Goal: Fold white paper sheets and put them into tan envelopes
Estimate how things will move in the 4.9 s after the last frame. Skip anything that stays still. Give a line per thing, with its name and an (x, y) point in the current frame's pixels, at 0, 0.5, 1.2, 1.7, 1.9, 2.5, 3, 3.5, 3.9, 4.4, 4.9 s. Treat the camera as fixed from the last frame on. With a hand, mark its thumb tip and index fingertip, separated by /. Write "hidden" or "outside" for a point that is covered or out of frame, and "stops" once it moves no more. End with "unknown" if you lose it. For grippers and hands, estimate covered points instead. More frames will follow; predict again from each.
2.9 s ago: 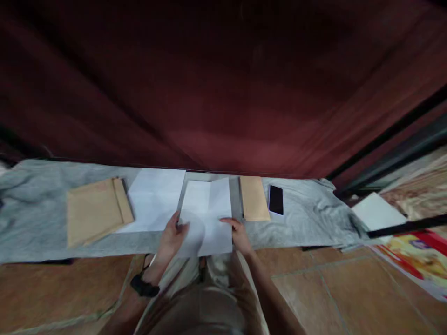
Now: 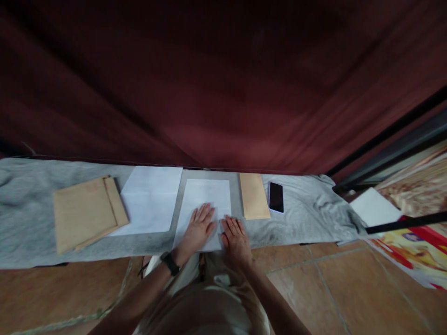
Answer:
white paper sheet: (205, 213) (205, 213) (205, 216) (206, 208) (207, 208) (207, 202) (205, 206) stops
left hand: (213, 220)/(215, 208) (196, 253)/(202, 235) (181, 249)/(188, 240) (182, 228)/(181, 232) (182, 221)/(181, 227) (185, 205)/(182, 210) (184, 216)/(180, 223) (183, 209)/(181, 214) (184, 207)/(181, 210) (185, 206)/(182, 208) (185, 207)/(181, 206)
right hand: (223, 234)/(221, 221) (225, 242)/(223, 226) (230, 241)/(225, 239) (231, 224)/(228, 227) (231, 218)/(229, 222) (231, 209)/(232, 210) (231, 209)/(232, 210) (229, 210)/(228, 216) (231, 211)/(229, 215) (229, 209)/(231, 206) (211, 212)/(214, 201)

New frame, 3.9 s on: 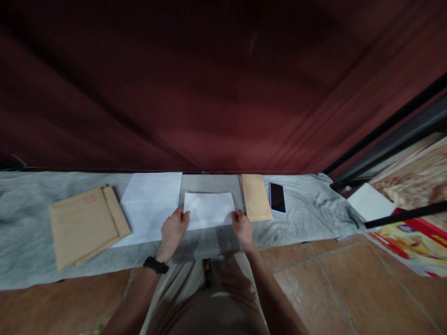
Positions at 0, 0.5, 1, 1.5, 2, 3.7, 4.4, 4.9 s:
left hand: (187, 213)/(184, 216) (188, 212)/(185, 214) (187, 213)/(183, 213) (215, 211)/(212, 201) (203, 214)/(205, 201) (190, 217)/(188, 218) (191, 223)/(189, 224) (197, 228)/(195, 228)
right hand: (234, 214)/(232, 218) (232, 212)/(234, 209) (214, 217)/(217, 205) (217, 217)/(217, 205) (205, 207)/(205, 199) (218, 212)/(223, 200) (217, 218)/(219, 206) (208, 236)/(203, 220)

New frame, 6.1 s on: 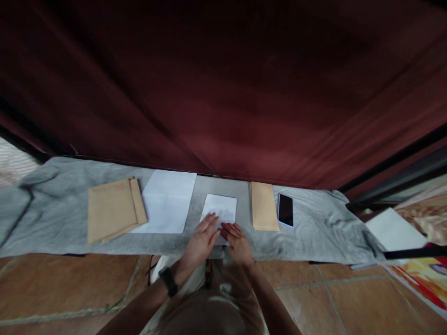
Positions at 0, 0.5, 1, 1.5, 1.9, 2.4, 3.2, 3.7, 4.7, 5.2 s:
white paper sheet: (217, 218) (218, 219) (218, 220) (218, 219) (218, 219) (218, 219) (220, 213) (229, 213) (219, 219) (220, 219)
left hand: (216, 233)/(219, 221) (226, 217)/(229, 207) (208, 213)/(206, 201) (234, 217)/(237, 209) (224, 208)/(224, 198) (221, 242)/(226, 228) (198, 235)/(197, 221) (208, 220)/(202, 213) (203, 226)/(200, 222) (202, 230)/(196, 218)
right hand: (231, 246)/(218, 232) (227, 249)/(218, 232) (228, 247)/(219, 233) (224, 247)/(219, 233) (226, 248)/(219, 232) (227, 246)/(221, 229) (237, 237)/(233, 224) (236, 230)/(237, 231) (240, 232)/(242, 227) (219, 227)/(216, 216)

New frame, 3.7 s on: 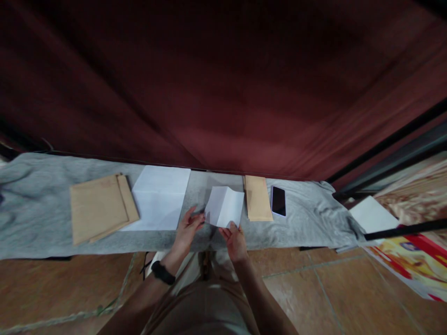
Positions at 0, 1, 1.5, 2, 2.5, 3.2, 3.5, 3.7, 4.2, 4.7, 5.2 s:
white paper sheet: (224, 207) (214, 213) stops
left hand: (203, 213)/(197, 207) (198, 221)/(195, 216) (197, 224)/(191, 213) (223, 215)/(223, 204) (214, 214)/(215, 202) (211, 214)/(213, 203) (207, 212)/(205, 201) (217, 212)/(217, 202) (209, 211)/(206, 198) stops
right hand: (231, 222)/(233, 223) (235, 224)/(237, 219) (214, 220)/(210, 210) (212, 224)/(211, 209) (223, 218)/(224, 206) (216, 211)/(216, 200) (222, 213)/(226, 202) (222, 213)/(225, 202) (223, 212)/(226, 201) (212, 212)/(213, 202) (217, 216)/(218, 204)

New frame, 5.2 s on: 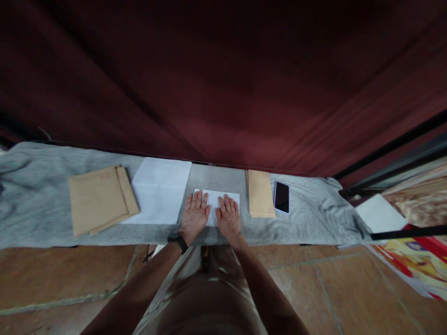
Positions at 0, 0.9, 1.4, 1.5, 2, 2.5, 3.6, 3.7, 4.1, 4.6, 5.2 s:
left hand: (208, 207)/(207, 195) (216, 218)/(220, 206) (215, 219)/(220, 206) (214, 220)/(219, 207) (213, 218)/(219, 205) (214, 209)/(218, 198) (214, 204)/(213, 192) (213, 205)/(211, 193) (209, 208)/(207, 196) (211, 213)/(206, 198) (207, 214)/(206, 200)
right hand: (218, 210)/(220, 198) (229, 220)/(232, 206) (220, 214)/(219, 202) (217, 212)/(218, 201) (218, 211)/(219, 200) (219, 211)/(220, 200) (220, 210)/(220, 200) (220, 211)/(220, 199) (219, 211)/(220, 199) (225, 217)/(227, 205) (212, 210)/(213, 199)

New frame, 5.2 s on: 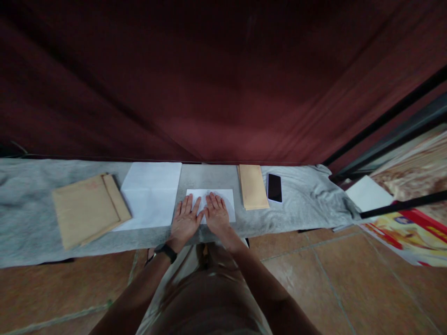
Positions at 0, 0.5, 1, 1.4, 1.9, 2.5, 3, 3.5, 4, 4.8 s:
white paper sheet: (209, 206) (209, 206) (209, 206) (210, 207) (209, 206) (209, 206) (209, 206) (219, 184) (208, 210) (208, 208)
left hand: (201, 212)/(199, 199) (201, 212)/(199, 198) (201, 212)/(199, 198) (201, 213)/(200, 198) (204, 218)/(203, 205) (212, 229)/(211, 214) (211, 235)/(213, 219) (203, 224)/(199, 207) (185, 219)/(186, 209) (221, 209)/(225, 199)
right hand: (206, 209)/(207, 197) (210, 204)/(211, 194) (219, 204)/(222, 194) (225, 213)/(227, 201) (227, 220)/(230, 208) (232, 212)/(234, 203) (229, 207)/(228, 210) (237, 192)/(231, 185) (221, 232)/(211, 226) (219, 232)/(210, 223)

